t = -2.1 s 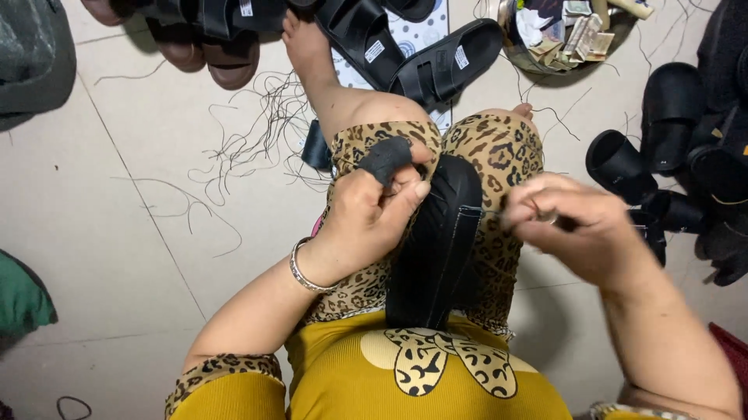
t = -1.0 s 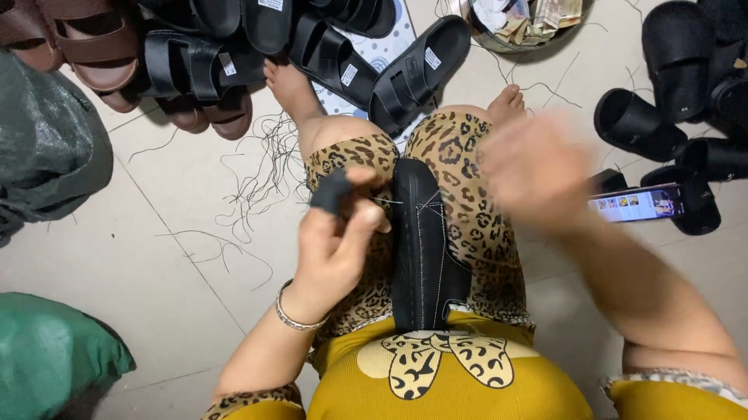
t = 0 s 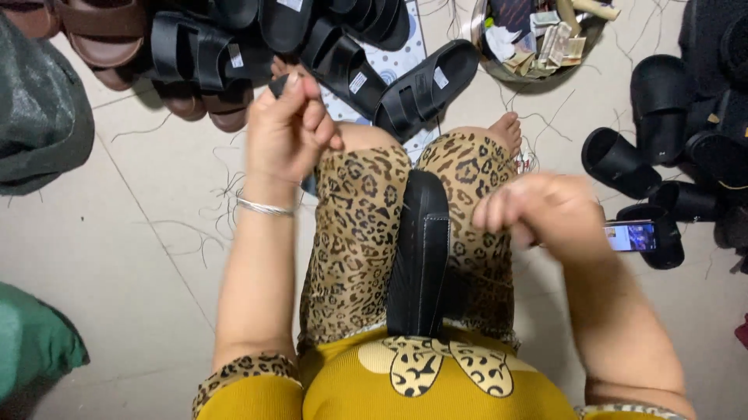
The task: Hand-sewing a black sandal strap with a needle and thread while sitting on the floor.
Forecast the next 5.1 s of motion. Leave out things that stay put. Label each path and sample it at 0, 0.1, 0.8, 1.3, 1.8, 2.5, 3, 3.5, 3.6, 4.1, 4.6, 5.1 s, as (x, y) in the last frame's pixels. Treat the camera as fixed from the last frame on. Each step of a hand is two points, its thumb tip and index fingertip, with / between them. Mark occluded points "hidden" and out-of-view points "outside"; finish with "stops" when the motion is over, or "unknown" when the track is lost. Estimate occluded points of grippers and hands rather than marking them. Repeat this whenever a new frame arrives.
black slide sandal with white stitching: (421, 254) (421, 254) (424, 258) (427, 258) (426, 261) (431, 258) (436, 262) (437, 264) (437, 264) (434, 267) (430, 253) (430, 253)
wooden-handled sewing awl: (603, 157) (608, 152) (492, 224) (469, 221) (468, 225) (472, 221) (520, 217) (512, 240) (524, 233) (499, 239) (631, 187) (529, 249)
left hand: (292, 76)/(311, 89) (268, 106)/(269, 119) (419, 258)/(422, 184) (400, 256)/(394, 253) (421, 242)/(428, 214) (383, 248)/(400, 210) (412, 242)/(421, 227) (327, 190)/(314, 170) (362, 210)/(362, 196) (459, 210)/(435, 220) (396, 274)/(411, 278) (342, 27)/(370, 12)
right hand: (510, 200)/(504, 219) (573, 149)/(586, 110) (483, 251)/(454, 225) (456, 231)/(457, 203) (455, 233)/(458, 205) (461, 228)/(466, 196) (540, 240)/(531, 199) (476, 243)/(473, 233) (487, 235)/(484, 239) (494, 219)/(476, 210) (598, 163)/(609, 138) (481, 249)/(464, 254)

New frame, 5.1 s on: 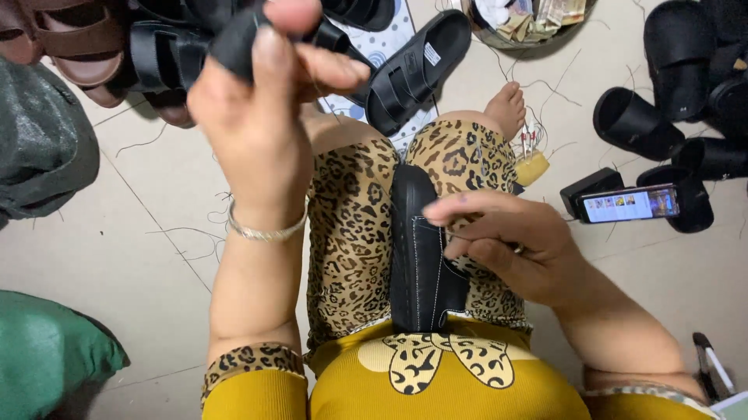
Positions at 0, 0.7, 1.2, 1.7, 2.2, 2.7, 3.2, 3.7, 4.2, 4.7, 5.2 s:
black slide sandal with white stitching: (421, 251) (421, 251) (415, 237) (422, 233) (423, 228) (409, 278) (417, 259) (421, 242) (418, 250) (434, 276) (407, 291)
wooden-handled sewing awl: (520, 249) (576, 232) (480, 285) (483, 259) (481, 262) (543, 236) hidden hidden hidden (553, 209) (507, 259)
red-handled thread snips: (528, 138) (528, 138) (528, 138) (528, 138) (528, 138) (528, 138) (528, 138) (528, 118) (529, 136) (579, 156) (470, 253)
left hand: (269, 37)/(306, 12) (214, 167)/(229, 167) (403, 316)/(392, 252) (404, 314)/(391, 267) (410, 297)/(394, 255) (391, 190)/(383, 157) (362, 219)/(373, 168) (361, 207)/(363, 163) (365, 203)/(369, 166) (431, 218)/(424, 167) (371, 206)/(380, 215)
right hand: (467, 252)/(452, 258) (541, 216)/(532, 189) (444, 276)/(437, 251) (454, 249)/(447, 229) (449, 247)/(452, 214) (545, 198)/(543, 184) (530, 162)/(528, 158) (521, 139)/(533, 124) (514, 147)/(524, 139) (566, 166)/(581, 134) (458, 245)/(473, 212)

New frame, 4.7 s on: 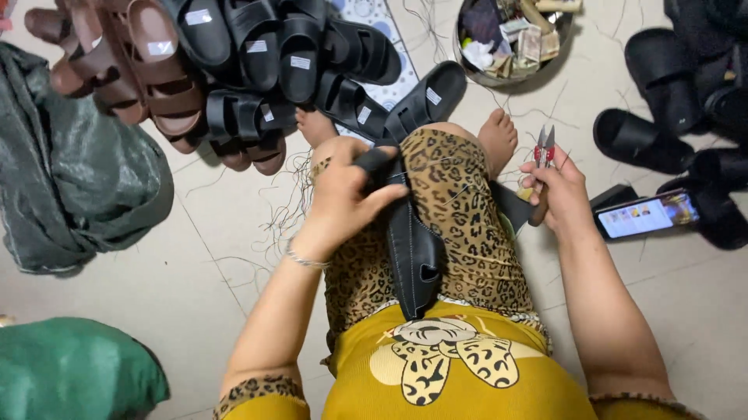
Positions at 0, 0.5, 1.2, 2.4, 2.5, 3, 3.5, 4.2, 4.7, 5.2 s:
black slide sandal with white stitching: (411, 239) (390, 248) (373, 266) (377, 255) (378, 252) (383, 251) (381, 247) (381, 247) (399, 202) (331, 190)
wooden-handled sewing awl: (539, 210) (468, 213) hidden (432, 210) (432, 210) (431, 211) (438, 203) hidden hidden (485, 235)
red-handled thread snips: (543, 154) (445, 184) (415, 181) (434, 165) (434, 164) (438, 161) (445, 155) (449, 121) (463, 167) (523, 139)
left hand: (404, 190)/(392, 148) (349, 173)/(360, 185) (339, 180)/(350, 194) (363, 221)/(347, 219) (363, 225)/(340, 232) (367, 220)/(350, 240) (339, 212)/(345, 222) (257, 226)/(283, 240) (414, 290)/(373, 223) (310, 264)/(297, 257)
right hand: (539, 168)/(547, 142) (427, 207)/(434, 178) (391, 199)/(399, 183) (397, 195)/(408, 173) (397, 194)/(409, 172) (396, 195)/(409, 172) (400, 194)/(410, 171) (394, 168)/(404, 148) (425, 214)/(427, 192) (473, 199)/(468, 173)

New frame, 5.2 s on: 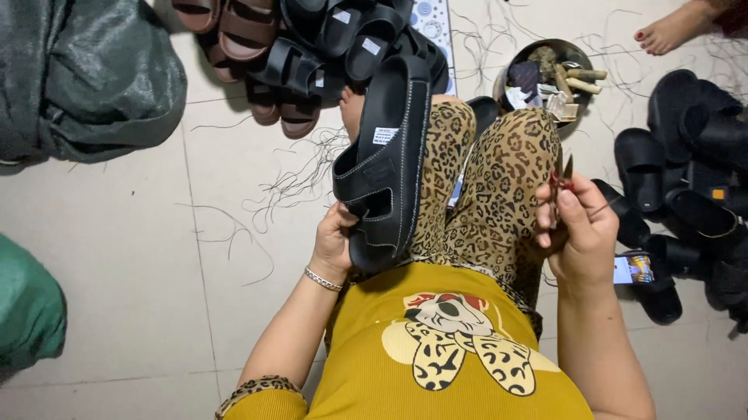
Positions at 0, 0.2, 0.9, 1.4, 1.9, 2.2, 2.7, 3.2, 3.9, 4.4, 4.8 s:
black slide sandal with white stitching: (383, 163) (378, 170) outside outside outside outside outside outside hidden hidden hidden
black slide sandal with white stitching: (483, 111) (483, 111) (483, 111) (483, 111) (483, 111) (486, 100) (504, 122) (463, 167) (474, 202) (498, 206) (491, 218)
wooden-handled sewing awl: (561, 231) (549, 244) (556, 259) (540, 231) (521, 174) (508, 134) (555, 182) (591, 217) (635, 260) (519, 292) (504, 268)
red-handled thread snips: (562, 178) (553, 189) (555, 205) (541, 204) (525, 168) stops
left hand: (354, 222)/(347, 209) (352, 211)/(361, 195) (311, 74)/(330, 80) (384, 183)/(395, 196) (401, 169)/(415, 184) (402, 163)/(416, 180) (412, 197)/(423, 192) (463, 251)/(431, 194) (464, 286)/(437, 233) (475, 314)/(482, 227) (472, 294)/(477, 211)
right hand: (566, 195)/(561, 174) (559, 201)/(555, 186) (574, 209)/(569, 201) (550, 196)/(551, 198) (500, 109)/(502, 107) (504, 101)/(495, 102) (548, 145)/(537, 150) (474, 209)/(477, 194) (672, 232)/(675, 222) (519, 304)/(500, 273) (503, 276)/(493, 248)

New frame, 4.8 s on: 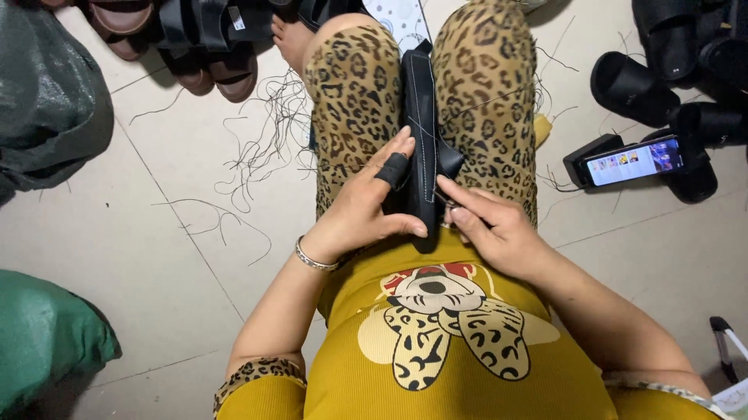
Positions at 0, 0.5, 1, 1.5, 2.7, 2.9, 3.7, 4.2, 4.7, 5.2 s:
black slide sandal with white stitching: (423, 149) (424, 151) (422, 151) (419, 152) (438, 138) (438, 138) (438, 138) (426, 148) (399, 152) (399, 152)
wooden-handled sewing awl: (453, 208) (483, 193) (486, 189) (491, 197) (477, 211) (477, 211) (461, 203) (454, 200) (494, 205) (506, 210)
left hand: (428, 243)/(413, 141) (437, 233)/(414, 137) (436, 232)/(415, 138) (441, 230)/(416, 138) (362, 361)/(361, 366) (277, 343)/(310, 372) (195, 297)/(209, 314) (407, 206)/(414, 178) (402, 202)/(410, 162) (336, 191)/(342, 153)
right hand: (461, 214)/(442, 183) (480, 213)/(450, 194) (494, 225)/(453, 192) (480, 227)/(453, 193) (394, 263)/(357, 229) (368, 288)/(362, 289) (384, 212)/(370, 193) (449, 211)/(448, 179) (485, 224)/(480, 186) (515, 219)/(497, 192)

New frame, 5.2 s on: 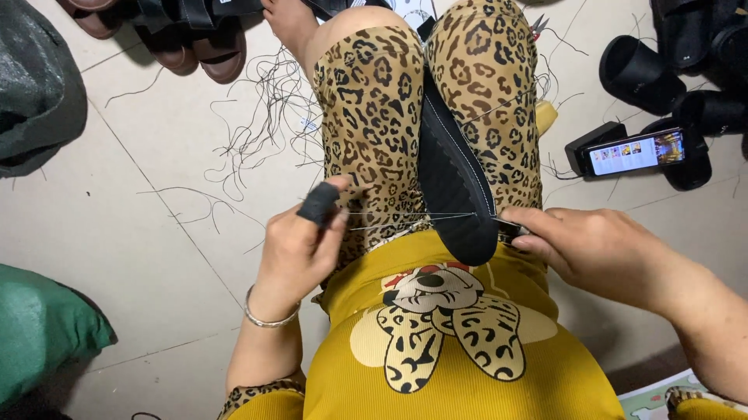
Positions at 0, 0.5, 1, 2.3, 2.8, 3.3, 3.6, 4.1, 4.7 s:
black slide sandal with white stitching: (456, 177) (456, 177) (456, 177) (456, 177) (456, 177) (456, 177) (408, 174) (414, 171) (416, 169)
wooden-handled sewing awl: (514, 228) (540, 226) (633, 251) (541, 246) (613, 258) hidden hidden hidden (486, 209)
left hand: (340, 216)/(345, 179) (277, 174)/(267, 155) (262, 178)/(261, 156) outside (43, 196)/(41, 199) (231, 186)/(222, 135) (410, 235)/(390, 152) (421, 241)/(405, 155) (425, 238)/(407, 155)
right hand: (526, 245)/(507, 215) (546, 242)/(510, 211) (614, 267)/(590, 250) (511, 261)/(500, 228) (593, 272)/(580, 282) (710, 176)/outside (486, 226)/(465, 177) (484, 238)/(440, 209) (484, 243)/(442, 203)

